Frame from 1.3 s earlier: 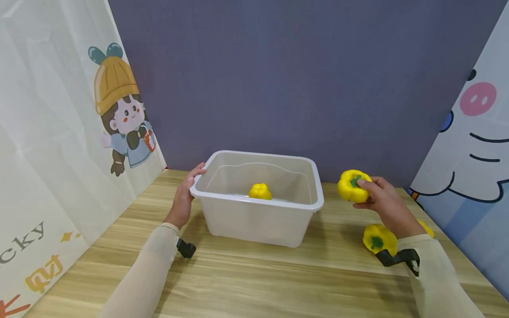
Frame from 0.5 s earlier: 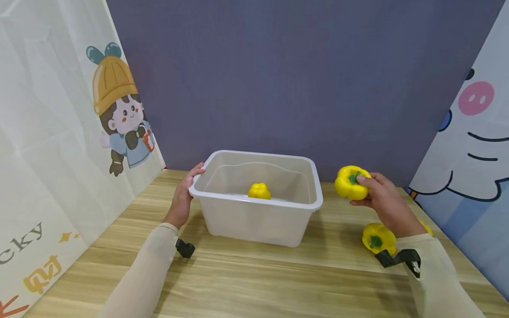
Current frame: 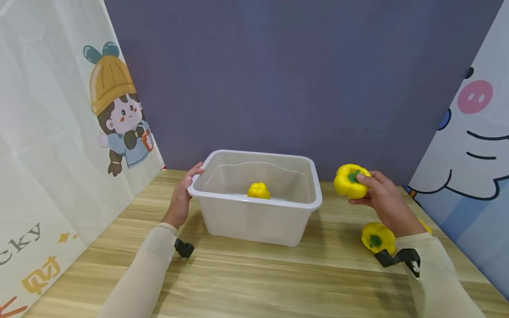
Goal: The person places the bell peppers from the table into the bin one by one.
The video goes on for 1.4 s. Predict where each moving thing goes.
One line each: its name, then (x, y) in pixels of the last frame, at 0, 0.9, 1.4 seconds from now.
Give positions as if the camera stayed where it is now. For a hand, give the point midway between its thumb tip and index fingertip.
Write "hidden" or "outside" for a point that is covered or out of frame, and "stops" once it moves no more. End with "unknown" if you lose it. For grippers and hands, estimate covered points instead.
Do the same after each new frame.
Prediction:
yellow bell pepper: (351, 181) (346, 178) (343, 168)
right hand: (361, 174) (356, 171) (351, 162)

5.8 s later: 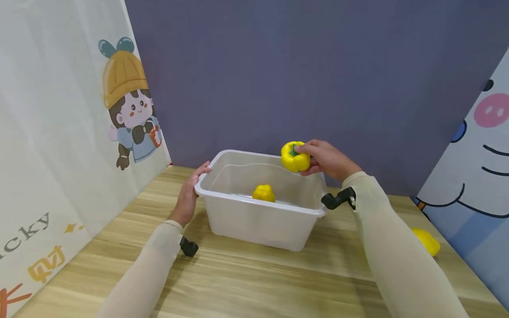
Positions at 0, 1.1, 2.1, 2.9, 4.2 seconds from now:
yellow bell pepper: (295, 157) (287, 161) (270, 162) (253, 166) (248, 191)
right hand: (300, 150) (292, 154) (272, 158) (253, 161) (245, 189)

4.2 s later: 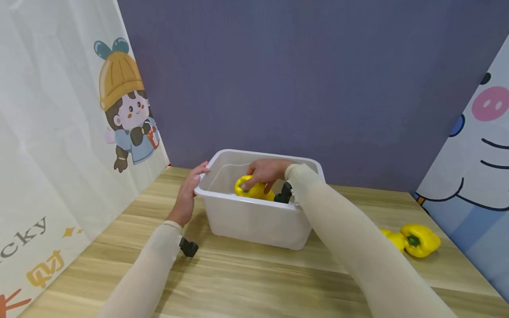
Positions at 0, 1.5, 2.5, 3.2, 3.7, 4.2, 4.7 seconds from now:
yellow bell pepper: (249, 188) (234, 192) stops
right hand: (246, 186) (248, 174) (256, 156) (259, 155) (261, 157) (264, 166) (277, 168)

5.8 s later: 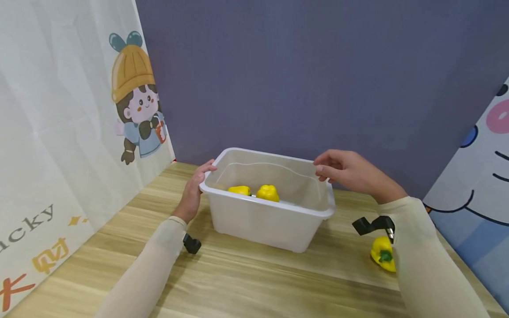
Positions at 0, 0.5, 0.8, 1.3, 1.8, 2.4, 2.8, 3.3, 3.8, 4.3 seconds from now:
right hand: (318, 168) (337, 180) (345, 190) (351, 194) (365, 196) (381, 204) (384, 210) (385, 224) (384, 231) (382, 234)

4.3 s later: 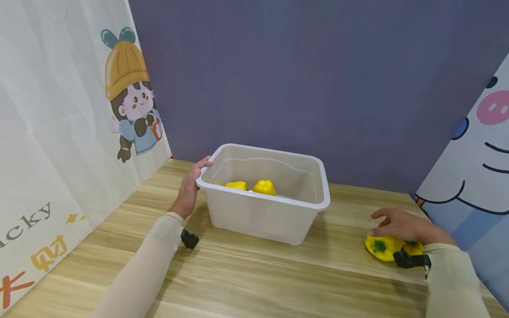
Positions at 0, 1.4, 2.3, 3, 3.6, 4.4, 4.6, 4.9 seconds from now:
yellow bell pepper: (383, 246) (376, 240) (375, 240) (368, 233) (364, 229) (361, 226) stops
right hand: (376, 226) (372, 229) (373, 231) (366, 224) (363, 222) (360, 219) stops

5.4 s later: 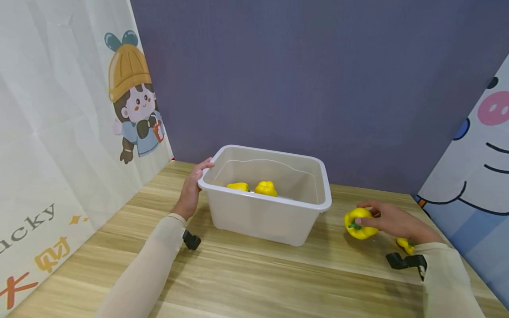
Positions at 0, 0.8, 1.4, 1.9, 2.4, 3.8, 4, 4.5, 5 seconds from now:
yellow bell pepper: (361, 223) (359, 221) (355, 218) (354, 215) (354, 210) (354, 202) (354, 201) (354, 198) (355, 196)
right hand: (362, 217) (361, 214) (359, 211) (359, 208) (361, 203) (364, 195) (364, 194) (364, 191) (366, 188)

